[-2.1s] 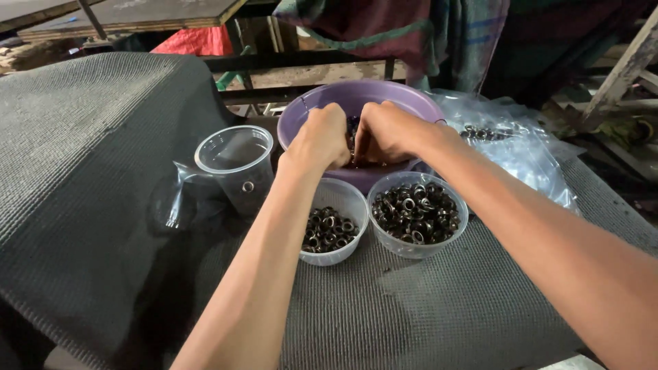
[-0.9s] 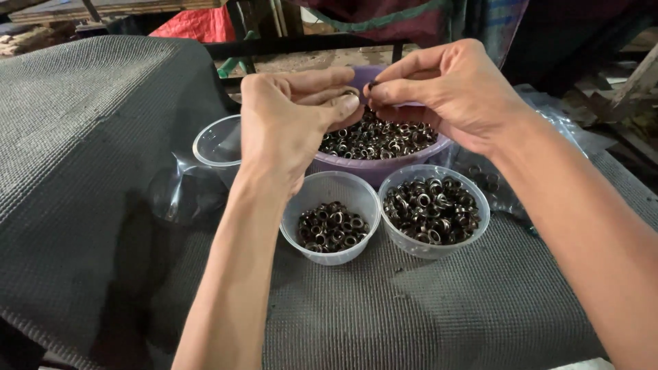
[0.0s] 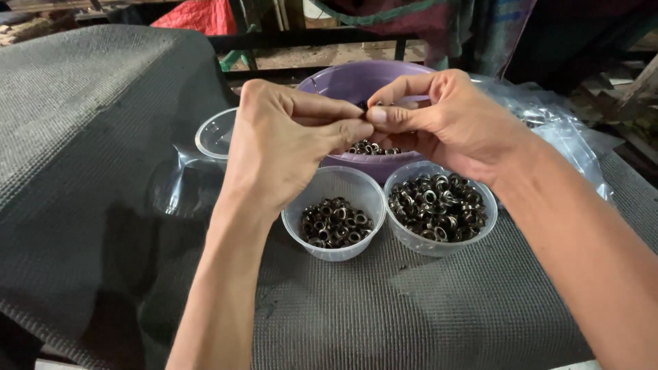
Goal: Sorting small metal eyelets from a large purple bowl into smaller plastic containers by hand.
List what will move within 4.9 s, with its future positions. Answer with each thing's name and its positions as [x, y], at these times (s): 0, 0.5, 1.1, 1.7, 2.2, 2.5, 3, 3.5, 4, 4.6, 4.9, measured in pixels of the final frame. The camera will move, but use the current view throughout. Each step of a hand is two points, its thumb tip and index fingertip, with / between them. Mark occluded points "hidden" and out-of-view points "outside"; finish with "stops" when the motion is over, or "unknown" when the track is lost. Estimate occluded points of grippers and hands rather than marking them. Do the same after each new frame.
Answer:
small dark metal eyelet: hidden hidden hidden hidden [375, 101] [380, 93] [366, 98] [385, 98] [408, 98] [410, 94] [414, 98]
left hand: [376, 126]/[370, 113] [340, 154]/[340, 147] [246, 135]/[231, 123] [329, 108]/[346, 111] [331, 105]/[346, 103] [386, 101]/[377, 91] [367, 106]/[365, 90] [383, 97]/[381, 91] [403, 107]/[397, 91] [405, 110]/[403, 93] [377, 178]/[381, 167]
right hand: [372, 118]/[368, 110] [356, 124]/[347, 120] [356, 159]/[344, 139] [345, 150]/[339, 149] [375, 105]/[377, 107] [385, 100]/[379, 93] [369, 102]/[368, 97] [375, 112]/[374, 100] [412, 106]/[405, 93] [413, 98]/[402, 104] [419, 103]/[413, 101]

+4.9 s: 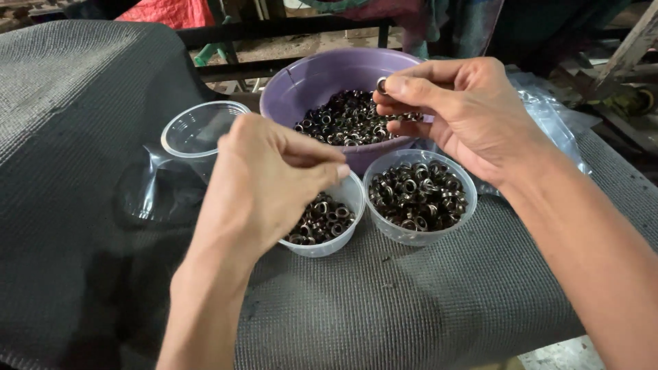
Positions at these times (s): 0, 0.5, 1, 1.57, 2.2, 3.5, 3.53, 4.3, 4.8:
small dark metal eyelet: [382, 85] [361, 86] [339, 86] [394, 132] [389, 146] [411, 142] [409, 142] hidden hidden
left hand: [348, 170]/[352, 159] [329, 208]/[332, 206] [305, 221]/[318, 213] [315, 194]/[324, 175] [306, 220]/[325, 232] [251, 90]/[247, 85] [256, 90]/[256, 85] [325, 137]/[340, 121] [354, 87]/[349, 85]
right hand: [387, 90]/[382, 88] [216, 87]/[223, 88] [342, 88]/[337, 84] [400, 135]/[396, 129] [394, 149]/[388, 143] [412, 139]/[406, 136] [411, 141]/[404, 137] [394, 128]/[372, 143] [383, 129]/[360, 124]

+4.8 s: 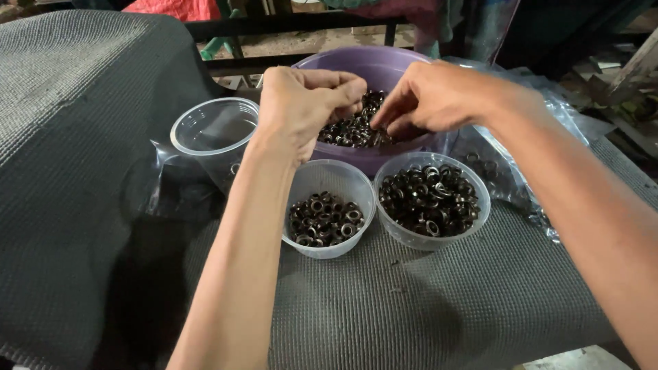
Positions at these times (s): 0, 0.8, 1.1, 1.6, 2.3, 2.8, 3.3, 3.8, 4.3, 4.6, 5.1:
small dark metal eyelet: hidden [365, 74] [373, 74] [386, 73] [378, 95] hidden hidden hidden hidden hidden hidden
left hand: [368, 87]/[363, 84] [365, 68]/[363, 64] [359, 65]/[360, 66] [375, 77]/[366, 68] [360, 66]/[359, 64] [351, 137]/[365, 120] [345, 132]/[360, 114] [354, 103]/[360, 97] [376, 68]/[368, 60] [380, 74]/[372, 64] [368, 75]/[368, 63]
right hand: [395, 131]/[371, 125] [366, 76]/[364, 72] [371, 76]/[377, 71] [372, 88]/[380, 65] [382, 109]/[374, 96] [422, 122]/[388, 131] [400, 137]/[377, 142] [382, 135]/[367, 129] [372, 74]/[368, 63] [381, 78]/[376, 70] [383, 76]/[382, 73]

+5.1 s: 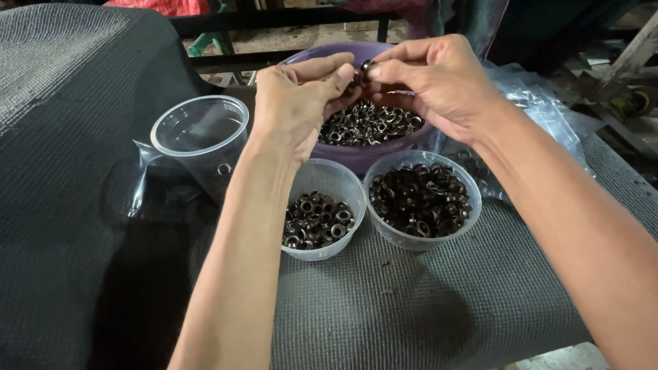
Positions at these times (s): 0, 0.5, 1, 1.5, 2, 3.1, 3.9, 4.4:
small clump of dark eyelets: [361, 74] [352, 76] [351, 74] [354, 75] [360, 74] [381, 47] hidden hidden
left hand: [355, 72]/[355, 60] [344, 66]/[348, 57] [346, 65]/[343, 58] [350, 67]/[348, 59] [368, 87]/[358, 63] [368, 101]/[366, 91] [364, 51]/[364, 46] [360, 60]/[352, 49]
right hand: [370, 73]/[370, 70] [379, 73]/[392, 67] [346, 86]/[351, 70] [355, 73]/[350, 63] [364, 72]/[360, 81] [379, 38]/[379, 59] [362, 43]/[368, 68] [357, 61]/[351, 60]

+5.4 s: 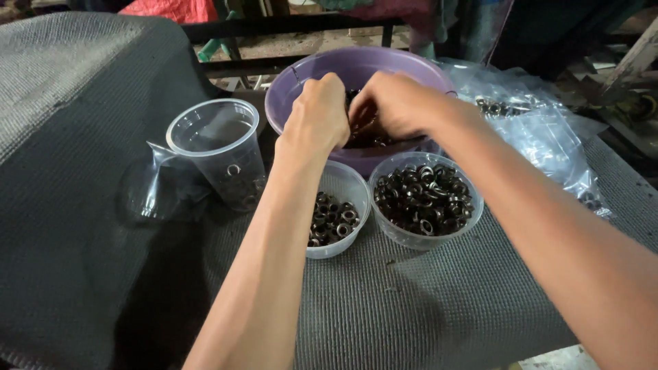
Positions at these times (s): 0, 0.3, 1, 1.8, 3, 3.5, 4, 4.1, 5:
bunch of dark metal eyelets: hidden hidden hidden hidden [360, 100] [370, 83] [377, 86] [377, 87] [377, 100]
left hand: [332, 141]/[334, 109] [336, 127]/[329, 105] [350, 83]/[349, 84] [354, 132]/[359, 114] [366, 115]/[368, 108] [382, 97]/[366, 79] [363, 89]/[361, 77] [362, 90]/[363, 78] [353, 72]/[356, 66]
right hand: [373, 123]/[350, 134] [350, 140]/[341, 143] [362, 108]/[361, 96] [376, 109]/[378, 112] [360, 109]/[360, 104] [372, 85]/[367, 80] [382, 83]/[373, 80] [382, 83]/[372, 81] [371, 97]/[366, 94]

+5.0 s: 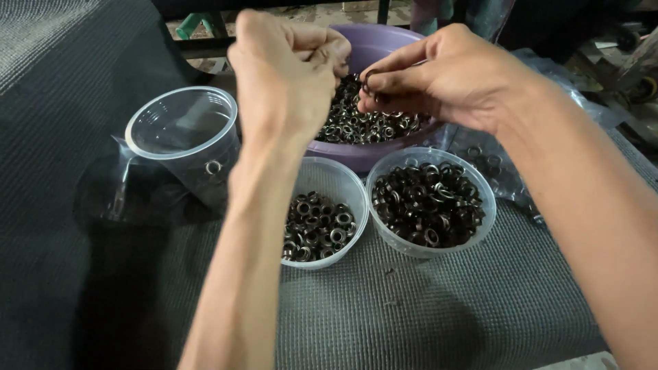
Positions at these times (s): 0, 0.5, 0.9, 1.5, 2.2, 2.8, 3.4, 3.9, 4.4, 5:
bunch of dark metal eyelets: [374, 88] [381, 83] [374, 83] [376, 84] [377, 83] [371, 80] [362, 86] [371, 88] [355, 73] [361, 73]
left hand: [346, 55]/[350, 47] [205, 77]/[194, 68] [345, 46]/[343, 46] [349, 77]/[355, 76] [364, 67]/[367, 52] [349, 74]/[361, 80] [359, 95]/[374, 75] [343, 98]/[327, 116] [349, 72]/[353, 69] [359, 74]/[355, 63]
right hand: [367, 85]/[361, 81] [374, 74]/[365, 79] [373, 47]/[368, 69] [372, 66]/[360, 71] [373, 61]/[365, 67] [375, 75]/[362, 66] [372, 89]/[357, 67] [376, 81]/[362, 56] [357, 84]/[352, 77] [362, 75]/[362, 82]

